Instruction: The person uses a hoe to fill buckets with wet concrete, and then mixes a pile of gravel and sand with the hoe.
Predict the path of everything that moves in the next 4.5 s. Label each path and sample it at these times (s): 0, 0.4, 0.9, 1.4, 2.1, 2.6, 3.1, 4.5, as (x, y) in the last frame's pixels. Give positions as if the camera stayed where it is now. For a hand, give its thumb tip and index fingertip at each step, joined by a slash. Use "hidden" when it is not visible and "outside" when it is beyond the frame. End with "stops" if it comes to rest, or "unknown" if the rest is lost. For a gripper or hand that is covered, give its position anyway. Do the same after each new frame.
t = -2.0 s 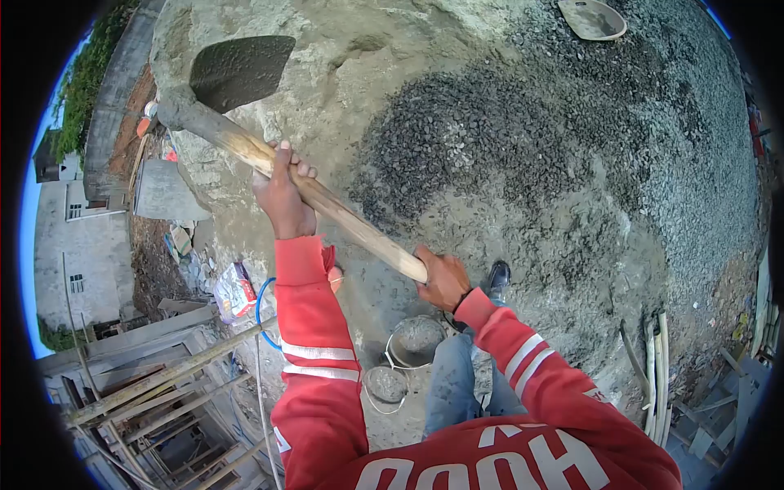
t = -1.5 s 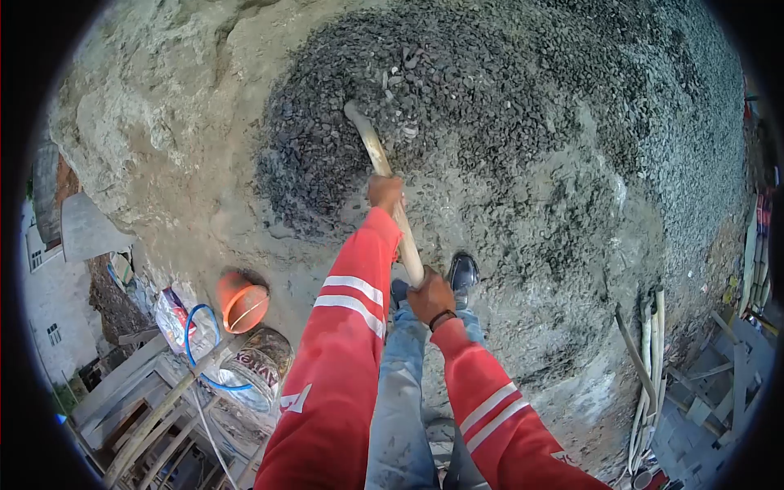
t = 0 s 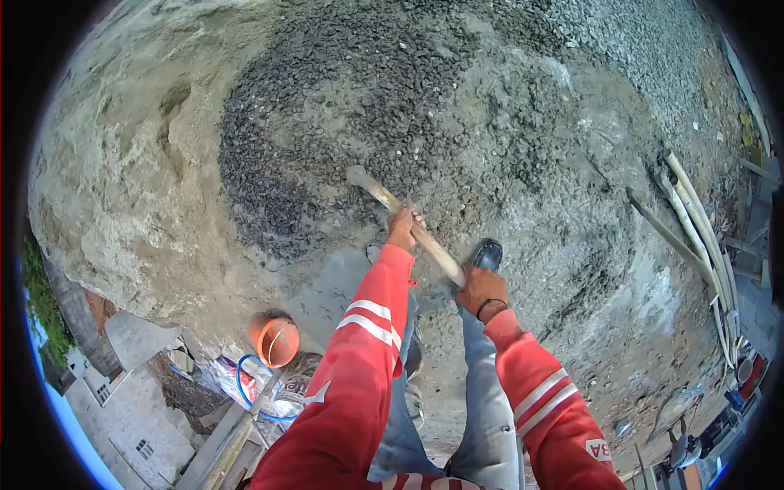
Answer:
wooden-handled hoe: (399, 211) (459, 242) outside (371, 125) outside (413, 147) (449, 156) (478, 189)
left hand: (415, 198)/(413, 204) (492, 240)/(486, 249) outside (393, 130)/(392, 134) (381, 4)/(363, 7) (432, 152)/(429, 155) (482, 156)/(474, 161) (496, 210)/(484, 204)
right hand: (466, 286)/(468, 272) (537, 351)/(540, 340) (306, 76)/(315, 58) (400, 229)/(407, 222) (398, 133)/(407, 116) (469, 252)/(477, 230) (490, 305)/(499, 292) (479, 331)/(486, 323)

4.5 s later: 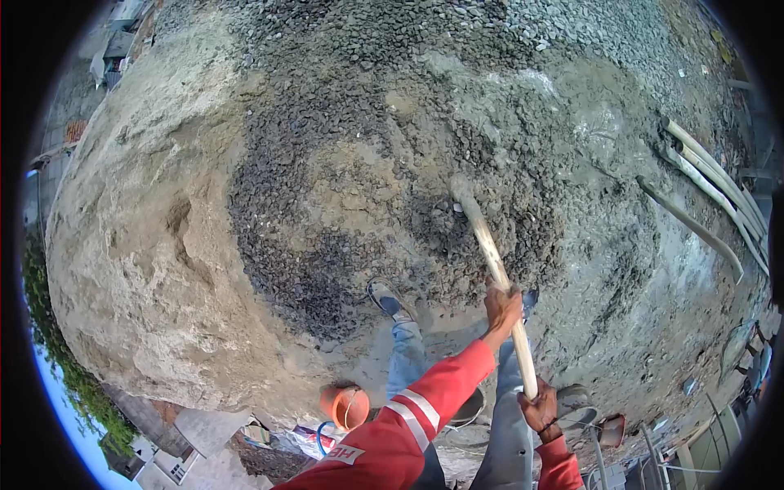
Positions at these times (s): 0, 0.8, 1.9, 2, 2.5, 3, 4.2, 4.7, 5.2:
wooden-handled hoe: (496, 267) (460, 117) (555, 202) (541, 143) (539, 165) (546, 282) (349, 269) (510, 316) (468, 263)
left hand: (517, 283)/(505, 278) (469, 123)/(445, 117) (584, 243)/(573, 238) (570, 177)/(549, 165) (541, 182)/(531, 182) (568, 282)/(564, 288) (372, 269)/(370, 274) (520, 299)/(516, 303) (510, 281)/(500, 290)
right hand: (522, 393)/(527, 383) (473, 209)/(475, 195) (552, 336)/(554, 322) (549, 268)/(551, 251) (556, 260)/(560, 244) (572, 402)/(581, 386) (375, 358)/(380, 353) (576, 407)/(579, 397) (545, 378)/(551, 369)

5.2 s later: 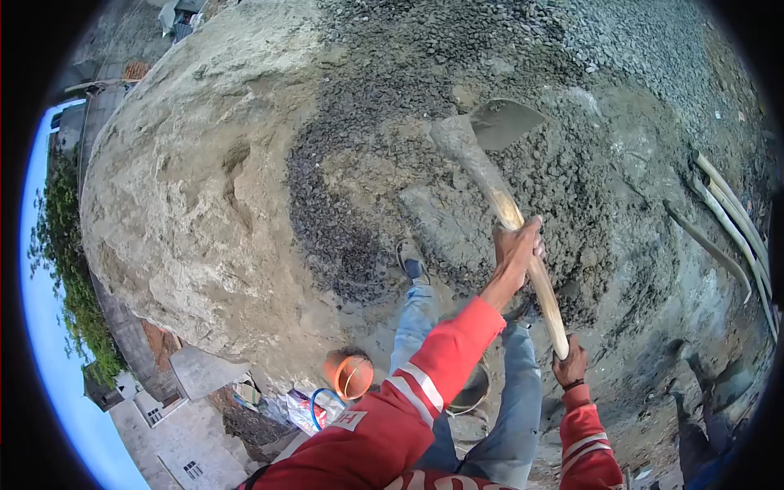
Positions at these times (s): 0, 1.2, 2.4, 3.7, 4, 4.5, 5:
wooden-handled hoe: (507, 211) (432, 231) (402, 64) (505, 243) (572, 302) (494, 191) (440, 96)
left hand: (541, 215)/(533, 223) (446, 229)/(447, 231) (420, 73)/(410, 71) (512, 238)/(511, 241) (585, 292)/(580, 297) (519, 192)/(515, 196) (449, 109)/(437, 105)
right hand: (558, 348)/(565, 338) (486, 293)/(488, 279) (425, 190)/(433, 173) (551, 323)/(554, 310) (615, 404)/(621, 393) (529, 333)/(537, 319) (437, 174)/(446, 167)

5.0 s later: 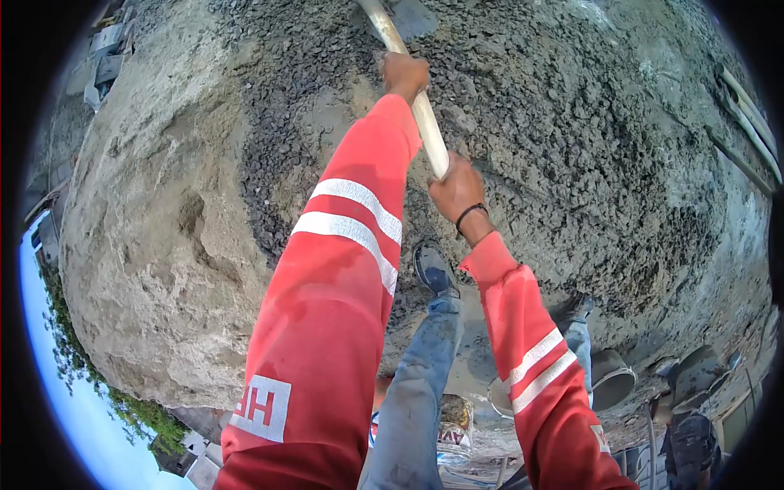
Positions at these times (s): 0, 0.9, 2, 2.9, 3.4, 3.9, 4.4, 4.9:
wooden-handled hoe: (396, 47) (571, 247) (519, 77) (627, 261) (663, 355) hidden (333, 315) (348, 317)
left hand: (416, 61)/(396, 61) (577, 252)/(564, 250) (535, 95)/(507, 84) (619, 245)/(614, 250) (688, 353)/(683, 357) unknown
right hand: (432, 176)/(443, 157) (606, 380)/(606, 372) (533, 226)/(541, 203) (647, 399)/(645, 385) (679, 431)/(685, 423) (579, 404)/(598, 380) (351, 384)/(359, 382) (365, 387)/(374, 382)

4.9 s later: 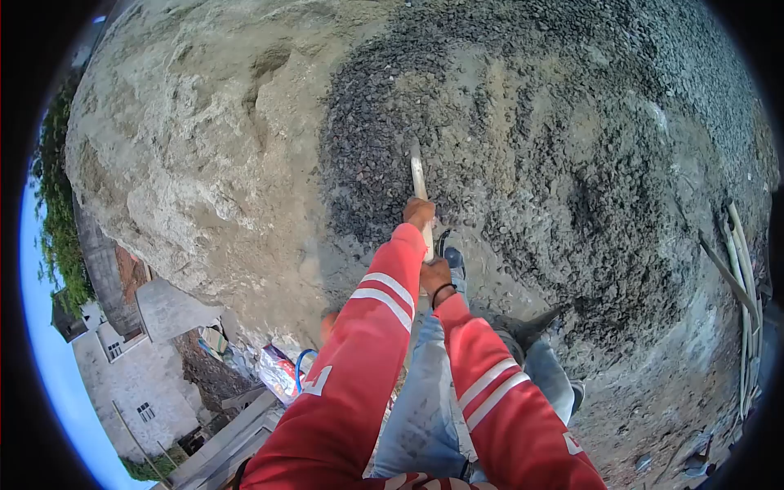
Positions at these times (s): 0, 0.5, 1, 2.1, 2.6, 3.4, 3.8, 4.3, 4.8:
wooden-handled hoe: (420, 191) (521, 258) (579, 325) (488, 223) (582, 331) (543, 122) (551, 211) (623, 328) (633, 210)
left hand: (434, 203)/(429, 206) (516, 232)/(511, 237) (609, 321)/(604, 326) (503, 236)/(497, 237) (602, 330)/(598, 334) (542, 141)/(530, 136) (545, 238)/(537, 222) (620, 310)/(617, 313) (643, 213)/(638, 211)
right hand: (412, 255)/(416, 258) (563, 368)/(564, 356) (597, 432)/(606, 421) (516, 306)/(523, 294) (587, 433)/(598, 420) (518, 198)/(526, 193) (533, 296)/(541, 290) (613, 443)/(617, 433) (601, 349)/(611, 339)

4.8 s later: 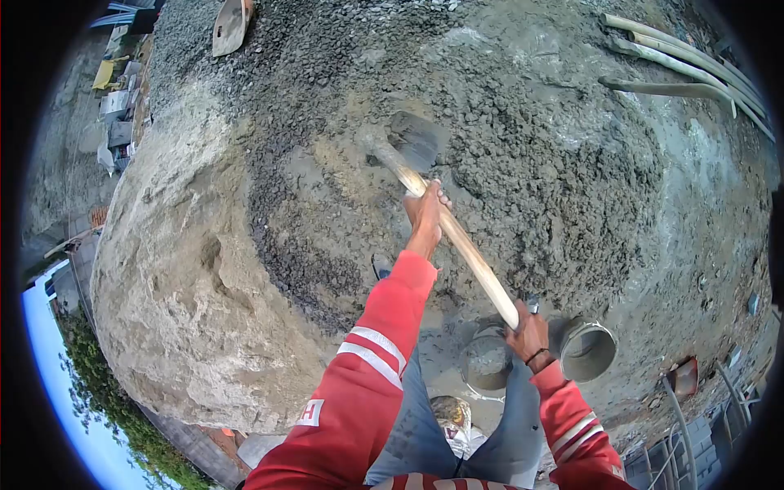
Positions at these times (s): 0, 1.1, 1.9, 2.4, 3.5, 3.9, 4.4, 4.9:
wooden-handled hoe: (423, 191) (474, 252) (112, 176) (291, 298) (521, 315) (202, 284) (292, 316) (326, 317)
left hand: (440, 179)/(435, 183) (488, 240)/(487, 242) (144, 186)/(129, 197) (302, 300)/(302, 304) (513, 286)/(511, 298) (191, 272)/(193, 273) (302, 311)/(304, 315) (333, 292)/(335, 296)
right hand: (510, 321)/(515, 305) (526, 379)/(528, 371) (294, 286)/(299, 275) (313, 338)/(323, 332) (629, 383)/(634, 369) (313, 354)/(309, 340) (314, 351)/(322, 342) (378, 372)/(383, 360)

